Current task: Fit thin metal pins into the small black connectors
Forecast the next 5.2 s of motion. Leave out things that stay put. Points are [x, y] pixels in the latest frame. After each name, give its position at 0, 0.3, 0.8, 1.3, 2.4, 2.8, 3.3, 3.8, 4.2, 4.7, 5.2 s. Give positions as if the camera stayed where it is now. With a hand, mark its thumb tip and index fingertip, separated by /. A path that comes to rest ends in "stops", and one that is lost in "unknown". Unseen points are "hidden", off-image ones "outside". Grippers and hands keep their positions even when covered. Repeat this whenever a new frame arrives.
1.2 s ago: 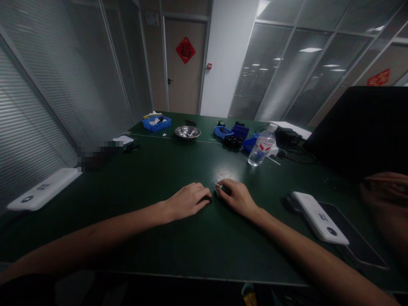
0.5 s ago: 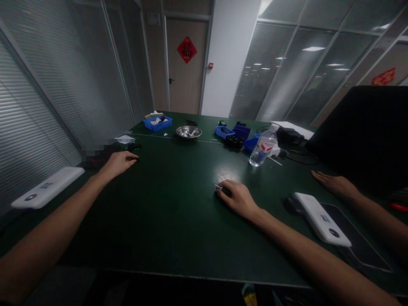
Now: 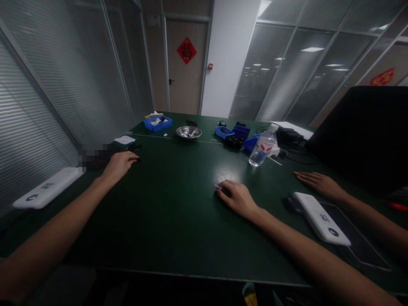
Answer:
small black connector: hidden hidden hidden hidden hidden hidden hidden [136, 158] [198, 193] [204, 198] hidden
left hand: [139, 160]/[141, 160] [137, 160]/[140, 159] [135, 160]/[140, 159] [135, 161]/[141, 160] [136, 160]/[139, 159] [136, 161]/[137, 160] [136, 160]/[137, 161] [135, 160]/[137, 161] [190, 194]/[198, 194] [198, 193]/[207, 191] unknown

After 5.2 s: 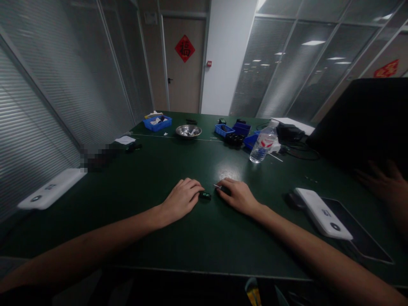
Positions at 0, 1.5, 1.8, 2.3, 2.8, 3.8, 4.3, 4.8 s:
thin metal pin tool: [218, 186] [214, 194] [214, 196] [215, 202] [218, 186] [212, 194] stops
right hand: [220, 191]/[216, 188] [216, 201]/[212, 196] [216, 202]/[211, 196] [214, 206]/[213, 198] [212, 191]/[213, 195] [212, 201]/[212, 195] [218, 199]/[217, 199] [217, 200]/[216, 202]

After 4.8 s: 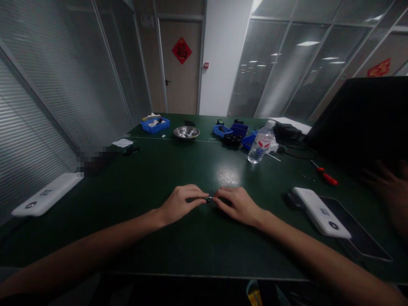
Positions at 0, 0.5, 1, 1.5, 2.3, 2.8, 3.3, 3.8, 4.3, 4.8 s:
thin metal pin tool: [210, 198] [210, 197] [211, 196] [211, 195] [211, 192] stops
small black connector: [209, 200] [210, 200] [209, 200] [206, 197] [202, 202] [189, 191] [132, 163] hidden hidden hidden
left hand: [205, 203]/[212, 197] [206, 201]/[213, 195] [207, 201]/[211, 200] [202, 200]/[207, 192] [202, 207]/[203, 203] [186, 192]/[192, 185] [134, 163]/[134, 161] [133, 163]/[135, 163] stops
right hand: [216, 202]/[215, 204] [213, 200]/[213, 205] [215, 204]/[209, 200] [218, 199]/[212, 197] [217, 197]/[212, 192] [219, 193]/[213, 189] stops

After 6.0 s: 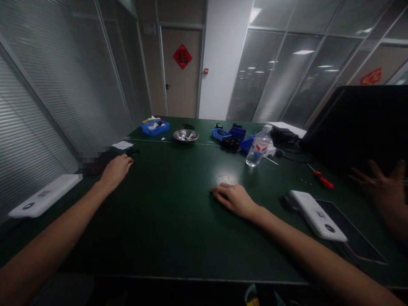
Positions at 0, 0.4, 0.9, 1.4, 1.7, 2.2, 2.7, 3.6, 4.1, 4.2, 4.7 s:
thin metal pin tool: [211, 192] [211, 192] [211, 192] [210, 193] [208, 202] [208, 203] [207, 202] [206, 198] [208, 201] [207, 201] hidden
small black connector: hidden hidden [132, 163] [178, 188] [203, 205] [203, 205] [203, 203] [204, 198] [207, 203] stops
left hand: [133, 164]/[134, 164] [131, 164]/[133, 164] [131, 163]/[132, 164] [173, 188]/[176, 187] [203, 210]/[202, 205] [200, 207]/[201, 206] [199, 205]/[205, 201] [201, 199]/[206, 196] [203, 203]/[208, 201] [204, 204]/[209, 201] [204, 206]/[211, 202]
right hand: [217, 195]/[211, 192] [216, 195]/[211, 192] [217, 196]/[211, 192] [216, 197]/[211, 195] [213, 205]/[211, 204] [213, 207]/[212, 206] [213, 205]/[210, 207] [212, 202]/[210, 205] [211, 204]/[209, 207] [210, 204]/[209, 207] [212, 205]/[209, 204]

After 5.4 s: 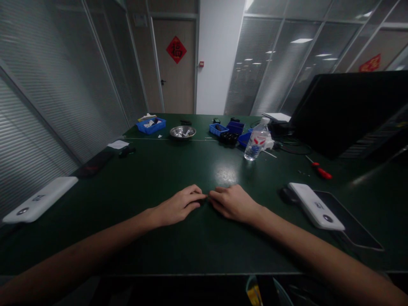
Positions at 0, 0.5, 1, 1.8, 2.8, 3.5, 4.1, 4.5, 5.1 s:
small black connector: [203, 201] [202, 202] [207, 200] [135, 167] [134, 167] hidden hidden hidden hidden
left hand: [200, 205]/[212, 199] [200, 212]/[208, 197] [206, 205]/[208, 201] [133, 168]/[136, 165] [132, 166]/[134, 164] [133, 168]/[137, 167] [133, 168]/[134, 167] stops
right hand: [213, 202]/[214, 201] [226, 186]/[229, 188] [224, 187]/[228, 188] stops

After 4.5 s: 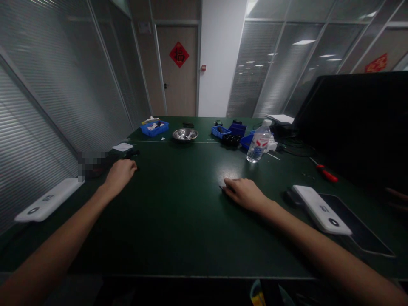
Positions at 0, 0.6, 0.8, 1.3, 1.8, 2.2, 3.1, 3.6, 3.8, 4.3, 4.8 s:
thin metal pin tool: [222, 187] [222, 188] [218, 188] [210, 200] stops
small black connector: hidden hidden [157, 174] [205, 205] [206, 204] stops
left hand: [138, 170]/[138, 172] [137, 170]/[137, 171] [157, 177]/[158, 176] [203, 209]/[203, 208] [202, 209]/[203, 208] [201, 209]/[204, 201] stops
right hand: [226, 190]/[229, 191] [225, 190]/[228, 191] [222, 191]/[224, 192] [215, 203]/[217, 203] [216, 205]/[217, 204] [216, 206]/[216, 203] [210, 209]/[208, 201] [210, 208]/[211, 206] [210, 209]/[210, 205] stops

